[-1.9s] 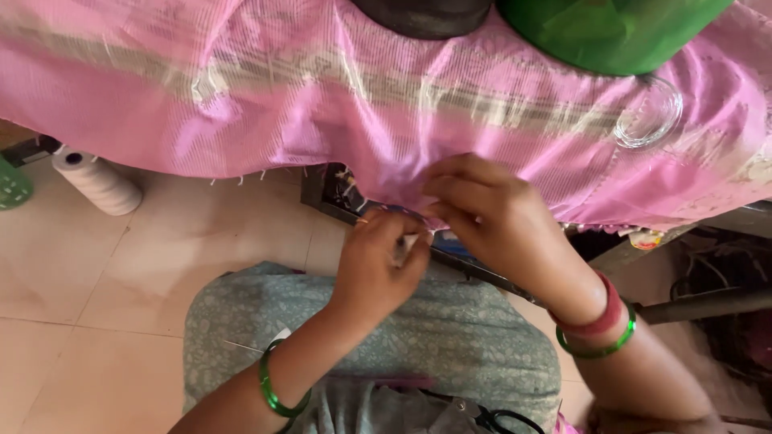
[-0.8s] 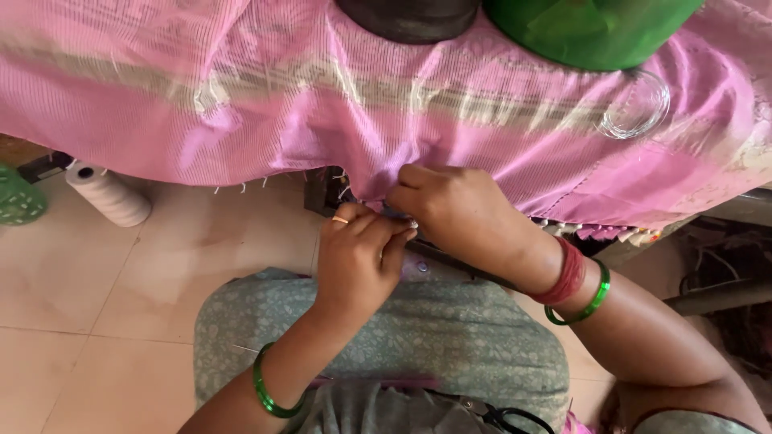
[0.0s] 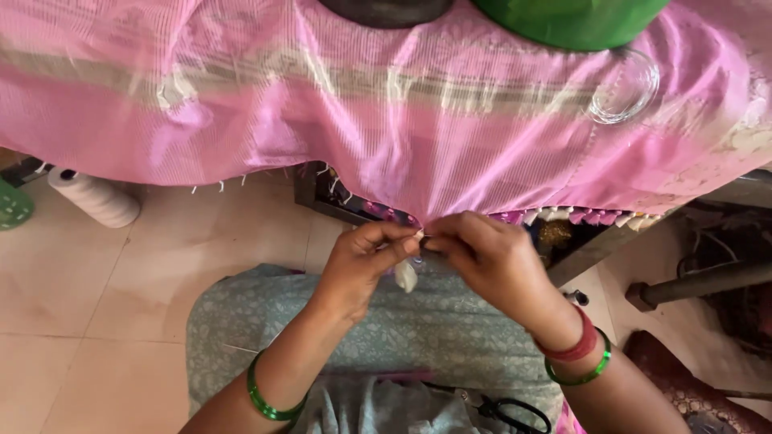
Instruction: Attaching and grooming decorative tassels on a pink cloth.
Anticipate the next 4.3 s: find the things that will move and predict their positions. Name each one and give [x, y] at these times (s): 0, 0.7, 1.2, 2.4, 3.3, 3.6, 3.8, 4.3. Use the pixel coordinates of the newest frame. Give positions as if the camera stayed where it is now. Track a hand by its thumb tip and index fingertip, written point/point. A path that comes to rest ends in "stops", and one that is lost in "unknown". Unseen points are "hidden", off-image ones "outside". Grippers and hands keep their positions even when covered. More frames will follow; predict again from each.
cream thread bundle with needle: [405, 272] hidden hidden [414, 257] [414, 259] [414, 260] [407, 274] [405, 271]
left hand: [411, 242]/[416, 234] [408, 234]/[402, 226] [416, 240]/[416, 228] [408, 238]/[402, 230] [425, 251]/[423, 242] [417, 249]/[415, 243] [412, 243]/[410, 245] [416, 247]/[417, 244]
right hand: [437, 245]/[435, 230] [407, 218]/[397, 207] [423, 212]/[414, 201] [434, 237]/[432, 233] [454, 254]/[443, 241] [438, 245]/[436, 229] [430, 248]/[425, 234] [435, 255]/[433, 239]

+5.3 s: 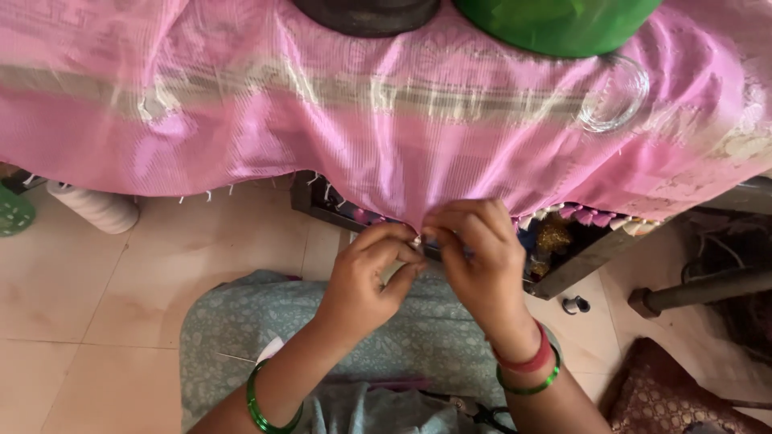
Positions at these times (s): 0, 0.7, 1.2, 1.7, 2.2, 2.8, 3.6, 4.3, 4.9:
cream thread bundle with needle: [396, 268] [410, 274] [406, 264] [408, 270] [410, 277] [400, 270] [386, 259] [410, 280] [417, 280]
left hand: [416, 266]/[414, 262] [403, 253]/[411, 236] [403, 231]/[399, 234] [424, 253]/[423, 242] [415, 247]/[414, 241] [414, 252]/[406, 247] [411, 255]/[400, 250] [422, 264]/[416, 257] [419, 257]/[410, 254]
right hand: [437, 226]/[437, 222] [439, 257]/[438, 249] [455, 255]/[429, 238] [443, 260]/[441, 250] [431, 244]/[429, 235] [445, 238]/[448, 223] [430, 252]/[421, 238] [448, 254]/[453, 246] [457, 257]/[460, 255]

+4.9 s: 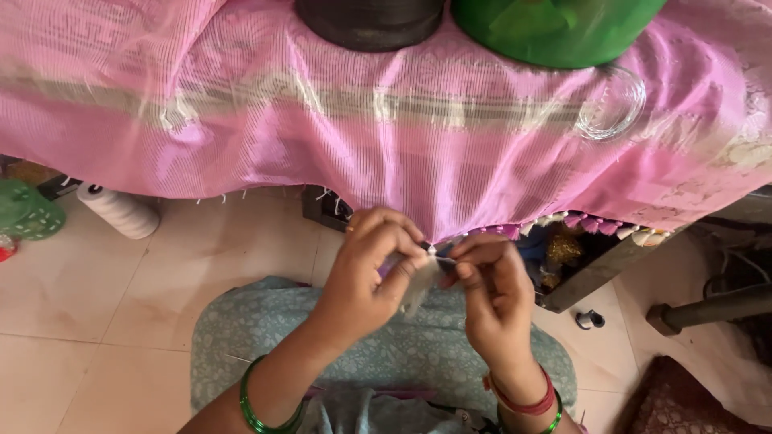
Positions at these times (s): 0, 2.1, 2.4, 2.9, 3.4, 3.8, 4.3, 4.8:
pink cloth with tassels: [388, 123] [396, 104] stops
black-handled scissors: hidden [514, 367] [480, 324] [490, 317] [559, 305] [541, 283] [507, 249] [519, 281]
cream thread bundle with needle: [420, 285] [403, 264] [392, 266] [400, 265] [414, 227] [411, 260] [416, 246] [409, 270]
left hand: [422, 261]/[413, 259] [393, 226]/[389, 229] [391, 224]/[387, 227] [398, 223]/[398, 225] [435, 199]/[430, 180] [424, 223]/[435, 223] [422, 227]/[432, 230] [415, 251]/[423, 253]
right hand: [461, 263]/[463, 260] [522, 421]/[524, 415] [500, 376]/[505, 374] [497, 370]/[508, 362] [550, 356]/[580, 352] [540, 334]/[562, 289] [510, 295]/[535, 254] [526, 331]/[547, 298]

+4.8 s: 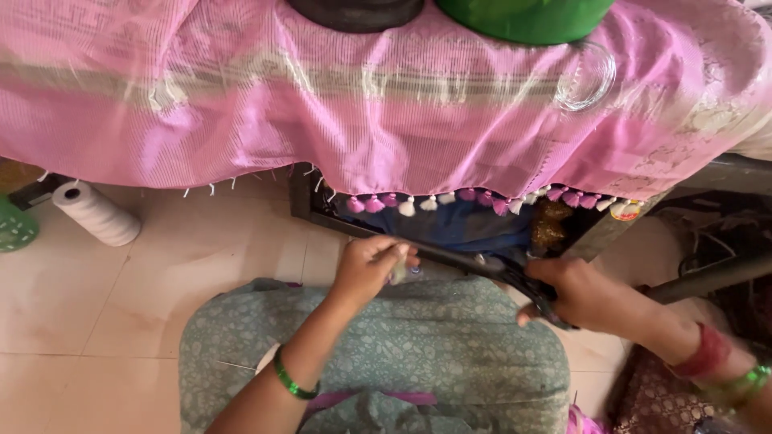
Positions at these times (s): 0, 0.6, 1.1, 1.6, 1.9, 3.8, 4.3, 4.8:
pink cloth with tassels: [376, 102] [376, 102] [376, 102] [376, 102] [376, 102] hidden [400, 111] [400, 111]
black-handled scissors: [504, 271] [492, 355] stops
cream thread bundle with needle: [398, 268] [479, 284] [399, 280] [480, 283] stops
left hand: [404, 248]/[411, 250] [457, 270]/[471, 280] [365, 233]/[377, 236] [334, 291]/[356, 261] [298, 55]/outside unknown
right hand: [513, 319]/[532, 287] [464, 374]/[452, 332] [456, 323]/[446, 318] [560, 366]/[550, 350] [761, 89]/outside unknown

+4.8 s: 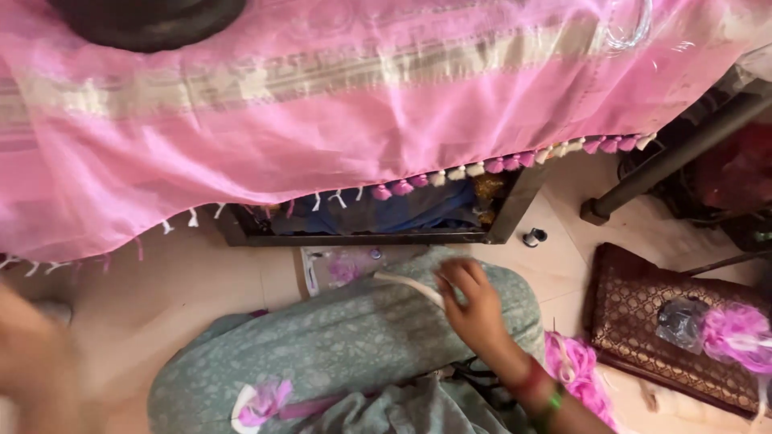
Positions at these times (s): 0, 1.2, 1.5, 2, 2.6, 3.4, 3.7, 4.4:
pink cloth with tassels: [338, 108] [333, 85] [316, 95] [326, 113] stops
cream thread bundle with needle: [413, 285] [413, 285] [413, 285] [397, 290] [318, 304] [142, 368] [150, 364] hidden
pink comb: [308, 407] [308, 407] [308, 407] [308, 407] [308, 407] [303, 379] [339, 306] [488, 268]
right hand: [437, 280]/[436, 266] [624, 190]/[623, 189] [504, 274]/[499, 270] [450, 307]/[450, 305] [400, 263]/[405, 248] [344, 373]/[340, 368] [353, 344]/[342, 331] [523, 296]/[514, 283]

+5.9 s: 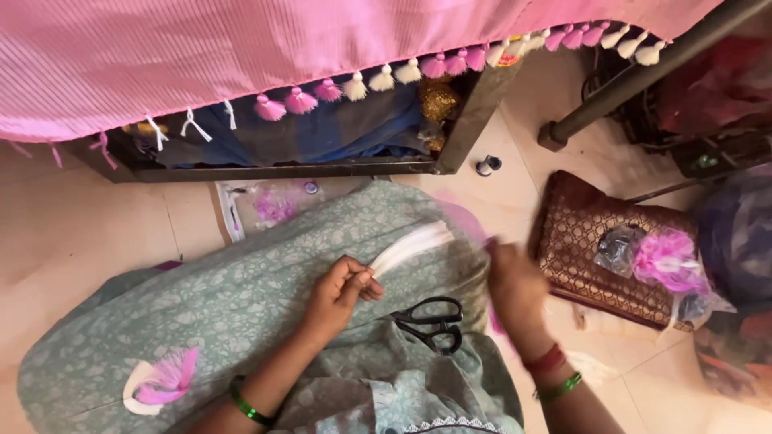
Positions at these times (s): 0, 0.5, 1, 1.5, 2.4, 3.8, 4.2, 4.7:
pink cloth with tassels: [253, 48] [253, 48] [253, 48] [253, 48] [232, 37] [229, 42] [226, 28] [227, 28]
cream thread bundle with needle: [408, 247] [345, 254] hidden hidden [346, 212] [298, 221] [288, 231] [332, 161]
pink comb: [466, 224] [453, 247] [340, 333] stops
left hand: [365, 273]/[369, 277] [301, 249]/[304, 251] [351, 307]/[342, 281] [300, 270]/[293, 263] [308, 183]/[311, 170] [312, 192]/[312, 184] [303, 164]/[340, 178] [319, 181]/[335, 176]
right hand: [498, 255]/[497, 250] [488, 275]/[487, 257] [343, 291]/[332, 280] [554, 128]/[544, 130] [352, 180]/[334, 160] [337, 183]/[319, 176] [345, 167]/[342, 154] [377, 138]/[384, 105]

